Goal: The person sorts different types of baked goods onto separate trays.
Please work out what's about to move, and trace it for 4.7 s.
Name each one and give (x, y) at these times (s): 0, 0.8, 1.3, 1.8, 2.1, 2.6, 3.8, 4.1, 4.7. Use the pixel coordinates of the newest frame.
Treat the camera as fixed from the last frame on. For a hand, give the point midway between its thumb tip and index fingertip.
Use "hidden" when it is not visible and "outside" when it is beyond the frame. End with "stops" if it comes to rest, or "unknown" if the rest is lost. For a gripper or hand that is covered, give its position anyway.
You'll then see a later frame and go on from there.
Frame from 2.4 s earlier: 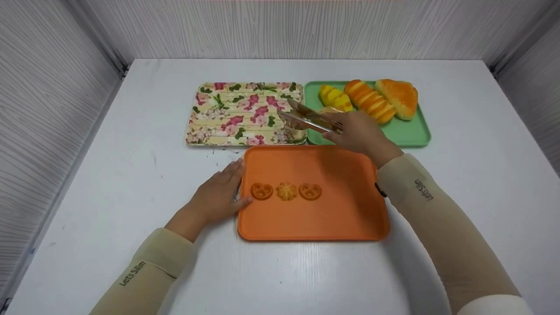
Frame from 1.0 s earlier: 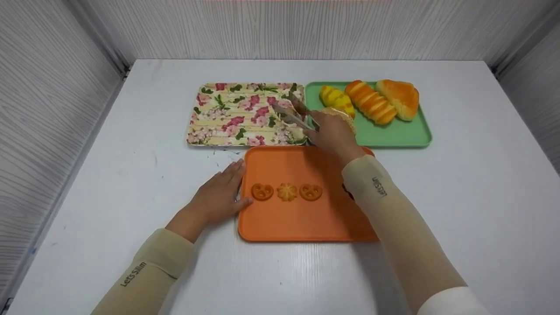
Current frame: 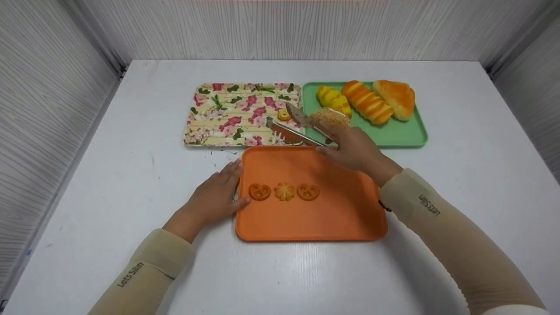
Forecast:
metal serving tongs: (306, 131) (328, 167) (334, 181) (334, 186) (334, 187) (334, 187) (316, 134) (312, 130) (311, 129)
brown pretzel-shaped cookie: (307, 192) (307, 192) (307, 192) (307, 192) (307, 192) (307, 189) (293, 131) (289, 129) (283, 131)
right hand: (311, 131) (333, 168) (340, 181) (343, 185) (343, 185) (343, 186) (323, 136) (317, 133) (315, 131)

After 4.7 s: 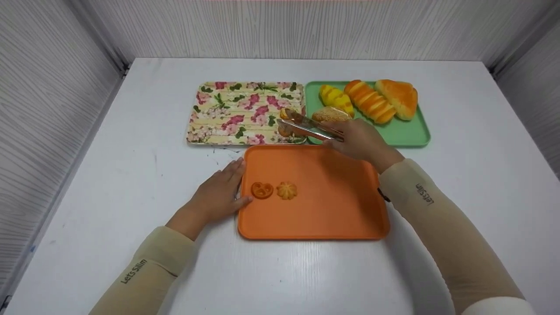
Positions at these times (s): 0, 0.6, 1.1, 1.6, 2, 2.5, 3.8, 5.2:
metal serving tongs: (313, 128) (316, 126) (321, 146) (320, 170) (318, 182) (314, 184) (312, 181) (287, 119)
flower-shaped cookie: (286, 190) (286, 190) (286, 190) (286, 190) (286, 190) (286, 190) (285, 185) (267, 117)
right hand: (318, 130) (322, 129) (329, 148) (326, 169) (324, 179) (322, 182) (321, 179) (292, 121)

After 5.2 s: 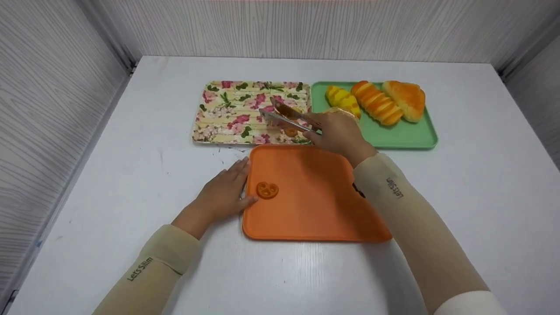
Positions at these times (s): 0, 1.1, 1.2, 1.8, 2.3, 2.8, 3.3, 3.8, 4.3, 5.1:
metal serving tongs: (293, 119) (285, 121) (285, 119) (286, 106) (288, 133) (294, 161) (293, 181) (290, 186) (290, 187) (295, 160)
brown pretzel-shaped cookie: (267, 190) (267, 190) (267, 190) (267, 190) (267, 190) (267, 190) (267, 190) (267, 190) (267, 189) (270, 159)
right hand: (298, 121) (290, 121) (289, 120) (298, 113) (297, 135) (302, 160) (300, 178) (299, 182) (301, 183) (303, 159)

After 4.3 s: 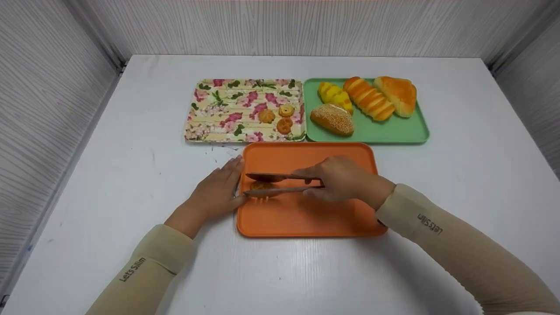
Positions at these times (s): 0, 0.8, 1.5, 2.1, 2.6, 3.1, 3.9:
metal serving tongs: (283, 184) (288, 157) (283, 128) (287, 125) (294, 112) (329, 101) (399, 136)
brown pretzel-shaped cookie: (261, 186) (263, 157) (261, 130) stops
right hand: (294, 180) (296, 156) (288, 129) (296, 127) (303, 120) (337, 112) (403, 144)

